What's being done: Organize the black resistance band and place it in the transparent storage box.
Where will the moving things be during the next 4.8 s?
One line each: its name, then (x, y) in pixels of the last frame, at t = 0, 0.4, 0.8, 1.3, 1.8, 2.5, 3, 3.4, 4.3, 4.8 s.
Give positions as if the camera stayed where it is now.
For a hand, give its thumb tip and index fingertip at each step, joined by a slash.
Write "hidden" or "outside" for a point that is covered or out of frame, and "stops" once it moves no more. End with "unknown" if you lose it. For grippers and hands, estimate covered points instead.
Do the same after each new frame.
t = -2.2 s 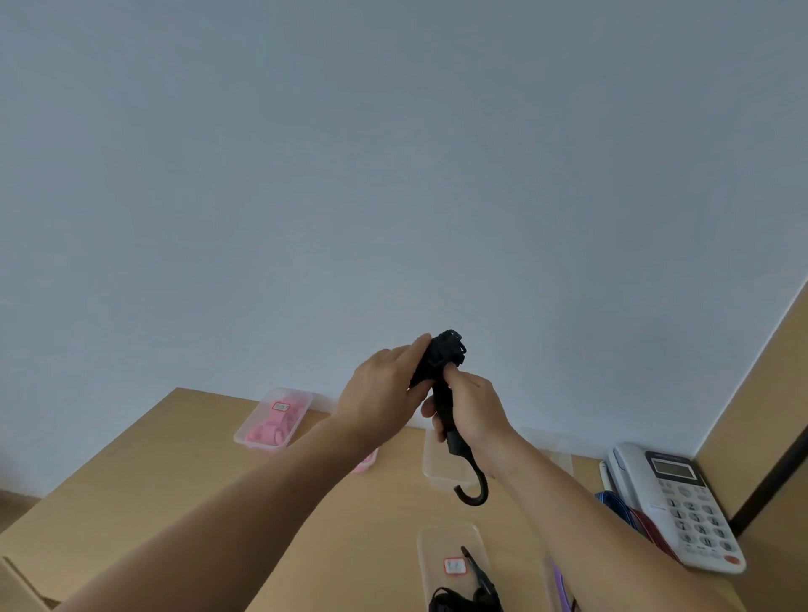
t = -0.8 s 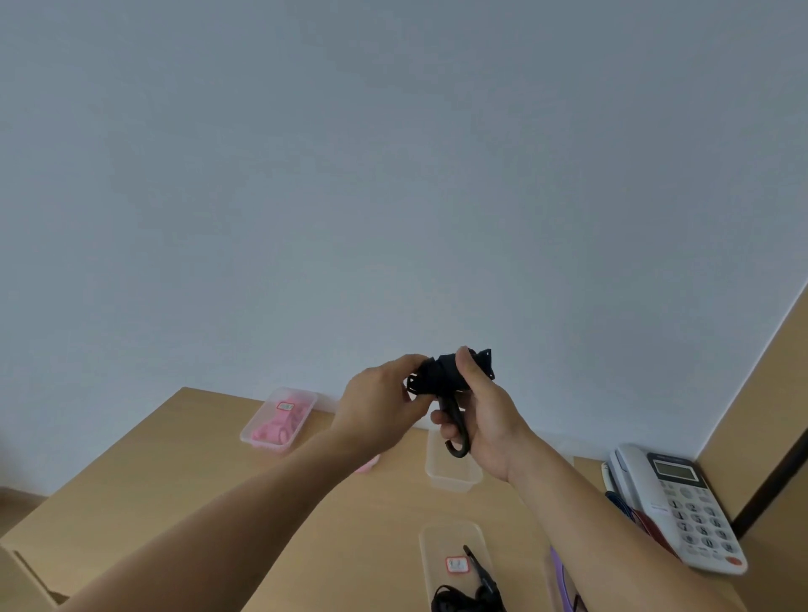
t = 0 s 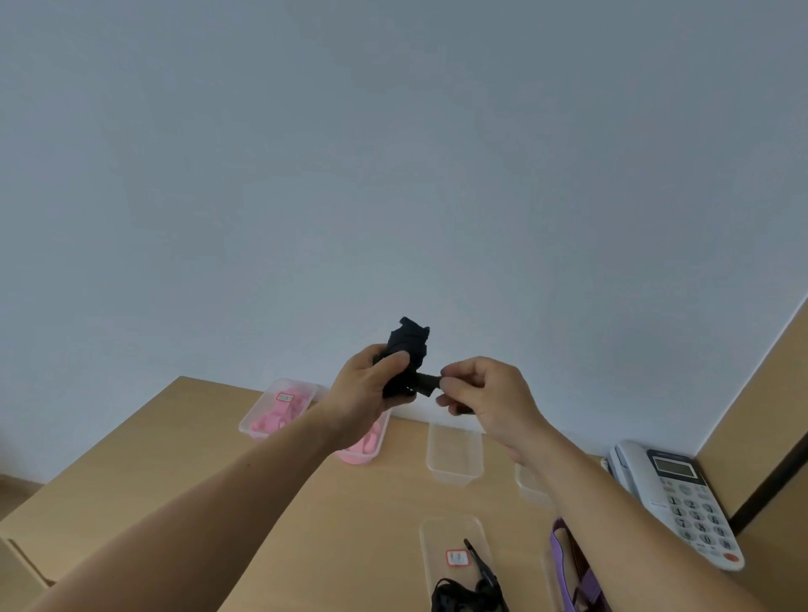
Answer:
black resistance band with hooks: (407, 361) (381, 401) (356, 413) (363, 439) (430, 458) (453, 424) (445, 433) stops
left hand: (406, 356)/(412, 358) (381, 390)/(389, 408) (354, 401)/(378, 423) (371, 430)/(384, 437) (423, 463)/(430, 428) (441, 440)/(433, 404) (432, 446)/(435, 404) (427, 458)/(434, 429) (432, 450)/(443, 424) (434, 443)/(440, 422)
right hand: (442, 387)/(442, 378) (409, 406)/(396, 413) (376, 407)/(369, 377) (371, 421)/(357, 410) (438, 466)/(433, 446) (468, 424)/(451, 408) (462, 428)/(444, 417) (460, 433)/(443, 416) (460, 440)/(461, 436) (451, 443)/(458, 438)

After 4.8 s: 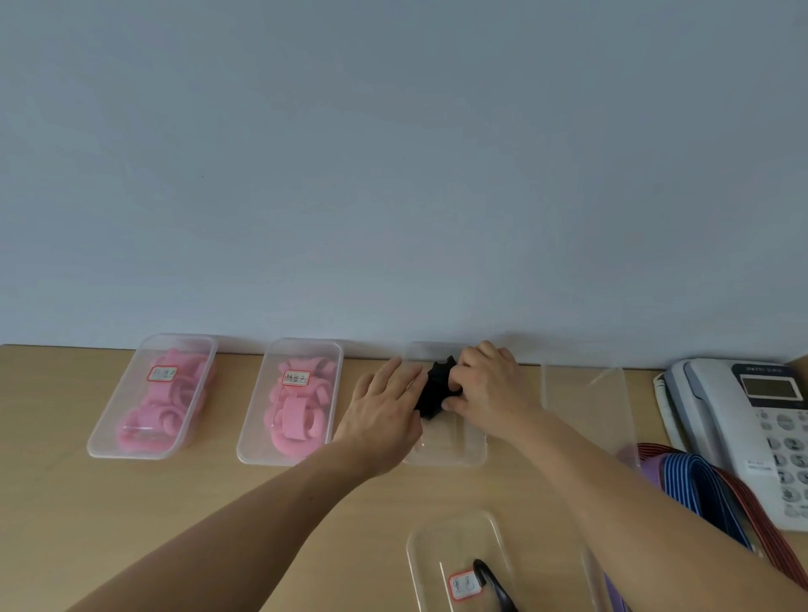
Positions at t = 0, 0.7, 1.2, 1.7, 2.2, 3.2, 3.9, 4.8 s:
black resistance band with hooks: (437, 387) (434, 389) (437, 413) stops
black resistance band with hooks: (494, 588) (494, 588) (494, 588) outside (556, 581) (555, 524) (579, 542) (552, 487)
left hand: (414, 409)/(421, 368) (415, 414)/(417, 363) (427, 497)/(439, 451) (421, 601)/(429, 553) (536, 544)/(536, 591) (548, 564)/(523, 565) outside (422, 564)/(491, 544)
right hand: (440, 401)/(451, 388) (446, 395)/(453, 388) (477, 492)/(479, 476) (504, 608)/(518, 609) (588, 605)/(597, 593) outside outside (550, 597)/(498, 591)

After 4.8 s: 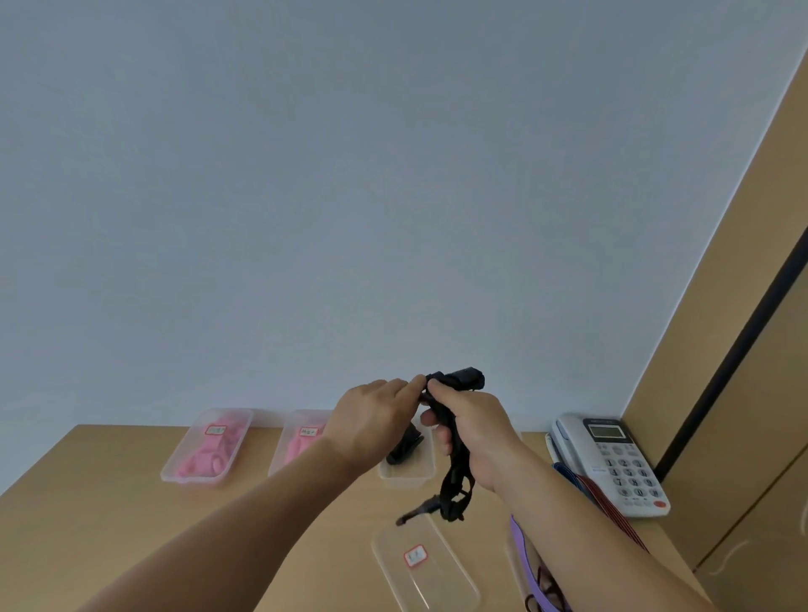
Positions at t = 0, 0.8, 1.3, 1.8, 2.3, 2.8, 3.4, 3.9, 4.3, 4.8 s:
black resistance band with hooks: (454, 429) (467, 438) (458, 437) (446, 429) (444, 413) (440, 422) (449, 434) (442, 422) (446, 421) (434, 435)
left hand: (394, 412)/(416, 392) (424, 405)/(434, 406) (419, 392)/(425, 393) (401, 399)/(420, 396) (430, 381)/(445, 402) (428, 389)/(442, 405) (405, 383)/(422, 374) (396, 396)/(415, 354) (410, 387)/(423, 377) (400, 386)/(415, 371)
right hand: (428, 384)/(418, 401) (427, 391)/(430, 419) (434, 387)/(429, 405) (431, 374)/(430, 408) (437, 369)/(422, 371) (430, 377)/(422, 372) (420, 378)/(414, 411) (425, 381)/(416, 387) (427, 379)/(414, 387) (421, 399)/(408, 411)

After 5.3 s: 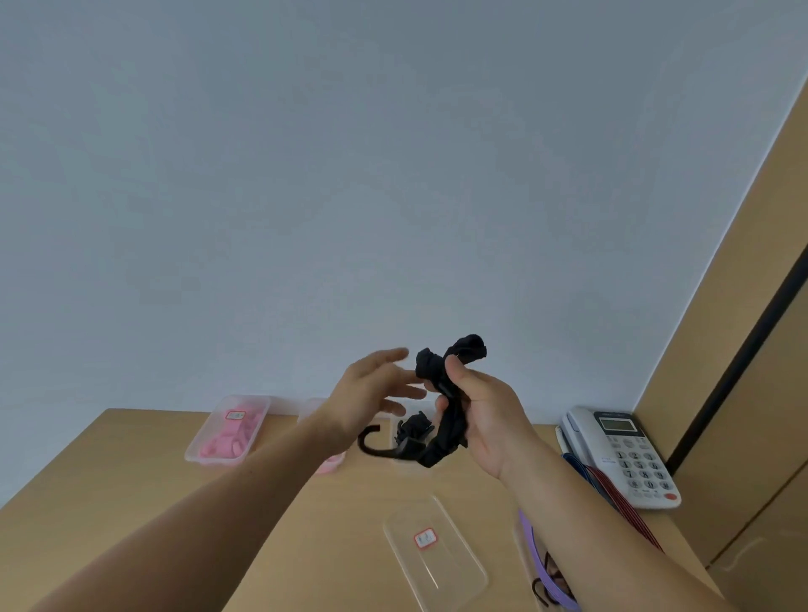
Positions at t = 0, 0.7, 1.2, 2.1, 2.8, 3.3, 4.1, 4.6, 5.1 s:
black resistance band with hooks: (449, 397) (441, 394) (450, 397) (442, 389) (431, 403) (404, 381) (407, 388) (408, 377) (409, 377)
left hand: (406, 372)/(418, 355) (416, 365)/(427, 356) (416, 388)/(436, 349) (421, 376)/(433, 357) (426, 421)/(442, 389) (396, 375)/(412, 386) (401, 383)/(425, 390) (404, 374)/(436, 377) (403, 381)/(435, 391)
right hand: (444, 359)/(425, 374) (430, 388)/(424, 397) (440, 358)/(426, 377) (443, 351)/(424, 380) (416, 429)/(426, 390) (453, 359)/(443, 367) (446, 368)/(432, 382) (423, 358)/(424, 389) (388, 381)/(427, 375)

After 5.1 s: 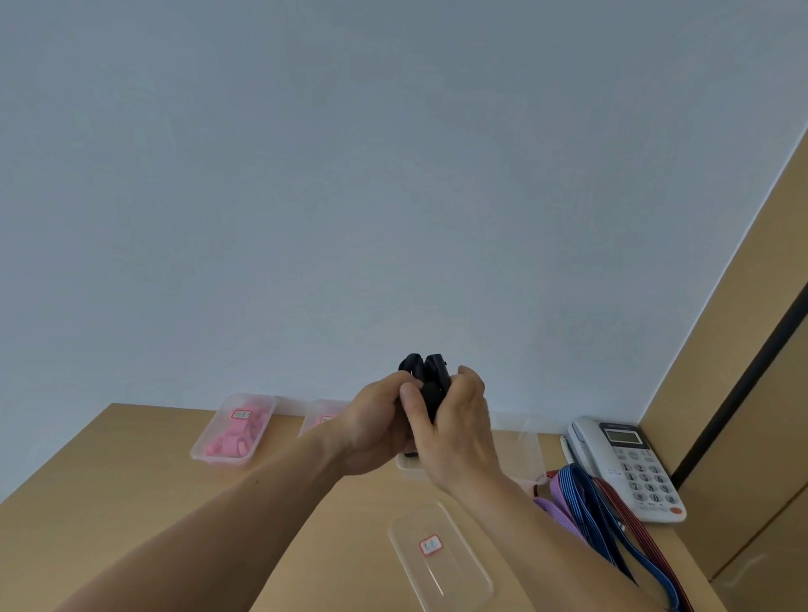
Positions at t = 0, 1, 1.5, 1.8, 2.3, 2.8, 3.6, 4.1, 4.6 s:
black resistance band with hooks: (427, 382) (391, 391) (428, 423) (428, 433) (423, 463) stops
left hand: (421, 386)/(454, 397) (394, 392)/(407, 394) (417, 424)/(417, 395) (416, 444)/(412, 424) (417, 465)/(410, 442) (417, 455)/(413, 454) (414, 460)/(410, 437) (406, 466)/(407, 438) (400, 541)/(394, 509)
right hand: (407, 386)/(444, 381) (385, 407)/(401, 400) (442, 430)/(431, 405) (446, 431)/(430, 418) (434, 450)/(421, 445) (433, 458)/(418, 447) (431, 460)/(420, 445) (442, 480)/(436, 462) (423, 580)/(460, 545)

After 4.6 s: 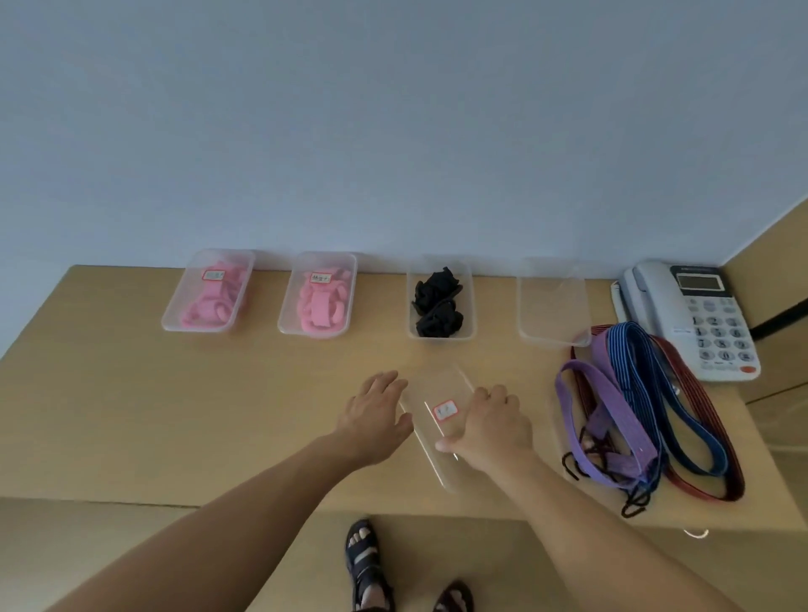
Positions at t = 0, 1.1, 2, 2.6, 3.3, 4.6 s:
transparent box lid with label: (449, 425) (441, 320) (445, 307) (445, 310) (446, 309) (442, 299)
left hand: (409, 411)/(403, 376) (402, 298)/(397, 285) (408, 287)/(408, 269) (434, 296)/(440, 267) (463, 298)/(442, 262) (455, 288)/(435, 259)
right hand: (436, 444)/(477, 408) (473, 288)/(468, 304) (470, 276)/(475, 286) (469, 281)/(471, 292) (471, 257)/(469, 277) (466, 315)/(463, 314)

